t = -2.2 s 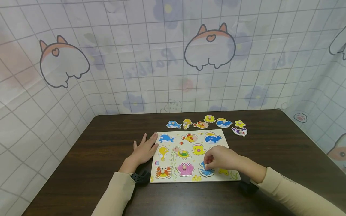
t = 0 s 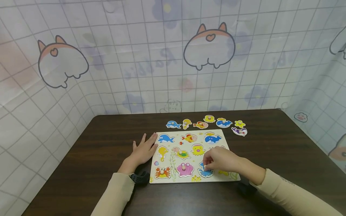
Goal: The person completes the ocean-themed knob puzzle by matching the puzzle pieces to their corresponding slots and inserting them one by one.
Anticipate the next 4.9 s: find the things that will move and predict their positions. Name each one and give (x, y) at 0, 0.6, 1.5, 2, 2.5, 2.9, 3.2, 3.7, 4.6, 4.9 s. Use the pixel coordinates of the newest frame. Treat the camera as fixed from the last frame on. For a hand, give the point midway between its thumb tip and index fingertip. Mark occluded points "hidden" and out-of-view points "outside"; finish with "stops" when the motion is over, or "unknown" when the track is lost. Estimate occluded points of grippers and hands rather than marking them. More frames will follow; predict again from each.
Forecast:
purple shark puzzle piece: (240, 131) (240, 131) (240, 131) (240, 131) (240, 131) (240, 131) (240, 131) (239, 131) (232, 133) (225, 137)
right hand: (202, 166) (203, 166) (202, 166) (206, 156) (222, 130) (230, 125) (235, 123) (237, 131) (230, 134) (224, 137)

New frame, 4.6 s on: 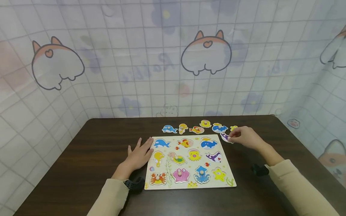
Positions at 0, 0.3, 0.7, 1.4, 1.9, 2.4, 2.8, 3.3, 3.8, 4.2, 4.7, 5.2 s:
purple shark puzzle piece: (228, 138) (221, 142) (215, 152) (213, 157) stops
right hand: (226, 139) (220, 142) (214, 150) (213, 156) (213, 156) (212, 156) (212, 156) (213, 154) (221, 141) (227, 131) (231, 127) (232, 125)

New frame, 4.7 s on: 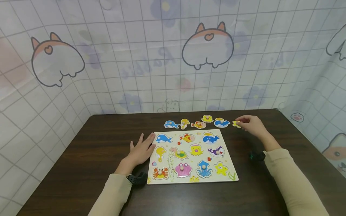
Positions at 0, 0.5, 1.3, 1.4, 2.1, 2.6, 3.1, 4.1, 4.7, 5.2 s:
yellow starfish puzzle piece: (237, 124) (237, 124) (237, 124) (238, 124) (240, 127) (237, 133) (231, 146) (223, 166) stops
right hand: (233, 122) (234, 121) (234, 123) (235, 123) (236, 126) (233, 132) (226, 145) (220, 164) (217, 166) (217, 166)

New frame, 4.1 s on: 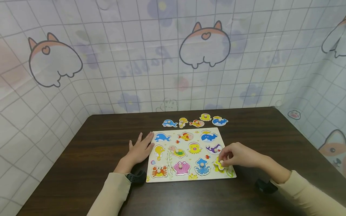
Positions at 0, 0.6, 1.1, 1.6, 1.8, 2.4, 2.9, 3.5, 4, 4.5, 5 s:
right hand: (218, 162) (215, 164) (215, 164) (216, 164) (215, 164) (215, 165) (214, 165) (217, 153) (218, 126) (217, 117) (218, 118)

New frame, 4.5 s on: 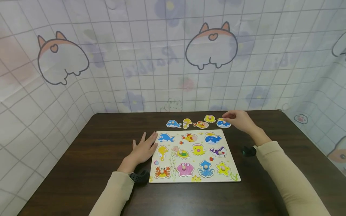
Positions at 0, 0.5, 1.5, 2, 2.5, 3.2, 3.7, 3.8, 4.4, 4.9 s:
blue spouting whale puzzle piece: (224, 123) (224, 123) (224, 123) (224, 121) (223, 126) (215, 134) (212, 138) stops
right hand: (221, 118) (223, 120) (222, 122) (223, 120) (221, 126) (214, 132) (210, 135) stops

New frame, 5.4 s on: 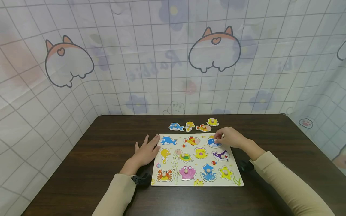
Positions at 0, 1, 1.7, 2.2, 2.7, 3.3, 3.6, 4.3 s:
right hand: (212, 140) (213, 138) (211, 123) (206, 123) (202, 124) (201, 126) stops

